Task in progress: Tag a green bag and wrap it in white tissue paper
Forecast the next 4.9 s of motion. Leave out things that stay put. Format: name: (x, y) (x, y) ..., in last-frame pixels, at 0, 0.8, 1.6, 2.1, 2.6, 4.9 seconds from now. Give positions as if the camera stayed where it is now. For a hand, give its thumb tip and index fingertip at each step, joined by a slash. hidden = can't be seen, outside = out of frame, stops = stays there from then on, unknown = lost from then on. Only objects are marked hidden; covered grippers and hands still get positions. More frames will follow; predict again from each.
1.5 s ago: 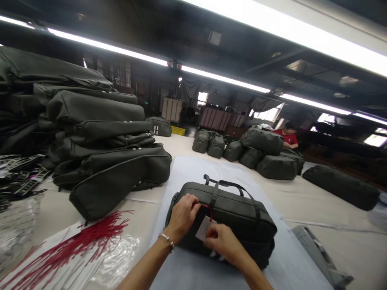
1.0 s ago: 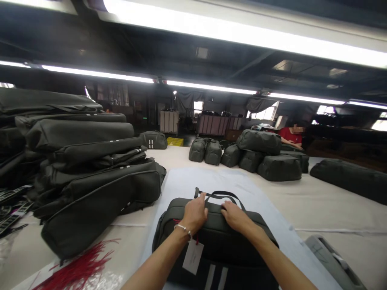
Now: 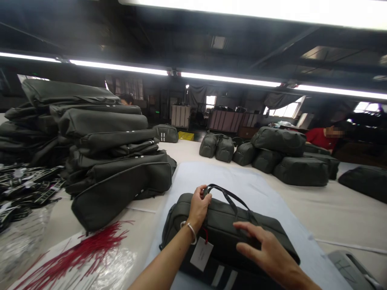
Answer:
dark green duffel bag with white stripes: (229, 242) (225, 235) (229, 234) (237, 248) (242, 283) hidden
white hang tag with red string: (201, 254) (201, 254) (201, 254) (207, 266) outside hidden
left hand: (209, 194)/(207, 187) (226, 200)/(216, 199) (159, 217)/(162, 212) (169, 232)/(173, 224) (161, 262)/(163, 242) unknown
right hand: (239, 243)/(235, 228) outside/(248, 270) (317, 283)/(303, 267) unknown

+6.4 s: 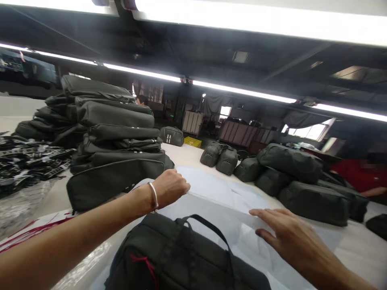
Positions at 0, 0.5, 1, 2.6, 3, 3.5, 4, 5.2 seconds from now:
white tissue paper sheet: (224, 222) (195, 270) (181, 246) (183, 274) outside (175, 281) outside outside
left hand: (181, 188)/(179, 194) (133, 280)/outside outside unknown
right hand: (257, 226)/(250, 213) outside outside outside outside outside/(211, 267) outside/(210, 262) outside

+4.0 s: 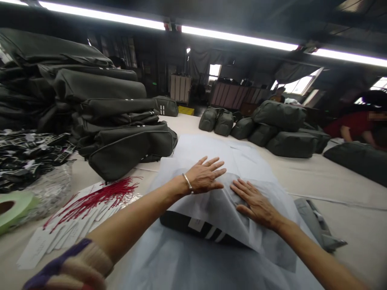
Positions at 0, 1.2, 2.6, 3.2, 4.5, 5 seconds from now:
white tissue paper sheet: (221, 205) (227, 213) (221, 247) (215, 258) outside (225, 270)
left hand: (220, 189)/(223, 173) (217, 223)/(226, 193) (211, 217)/(229, 191) outside outside outside
right hand: (237, 206)/(231, 187) (321, 276)/(303, 266) outside/(247, 287) outside outside unknown

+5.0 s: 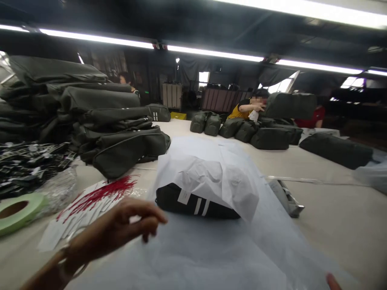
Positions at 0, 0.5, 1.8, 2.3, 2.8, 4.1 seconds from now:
white tissue paper sheet: (210, 235) (210, 222) (205, 200) (204, 197) (202, 194) (206, 197)
left hand: (157, 225)/(162, 226) (219, 197)/(230, 192) unknown

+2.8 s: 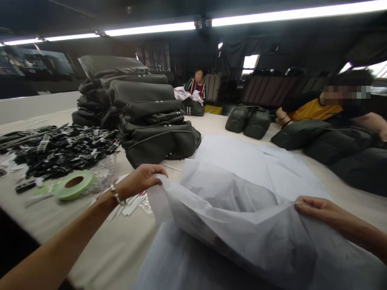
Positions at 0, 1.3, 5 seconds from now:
white tissue paper sheet: (236, 226) (270, 229) (255, 237)
left hand: (161, 182)/(164, 184) (295, 211)/(286, 207) outside
right hand: (294, 200)/(302, 214) (320, 223)/(309, 208) outside

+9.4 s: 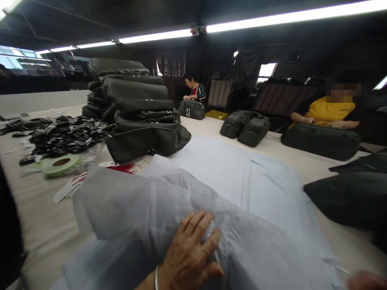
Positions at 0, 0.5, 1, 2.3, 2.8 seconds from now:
white tissue paper sheet: (193, 226) (177, 215) (176, 210) (98, 200) (146, 192)
left hand: (224, 272)/(220, 233) (219, 249)/(217, 232) (211, 232)/(216, 232) (96, 165)/(106, 167) (126, 182)/(129, 189)

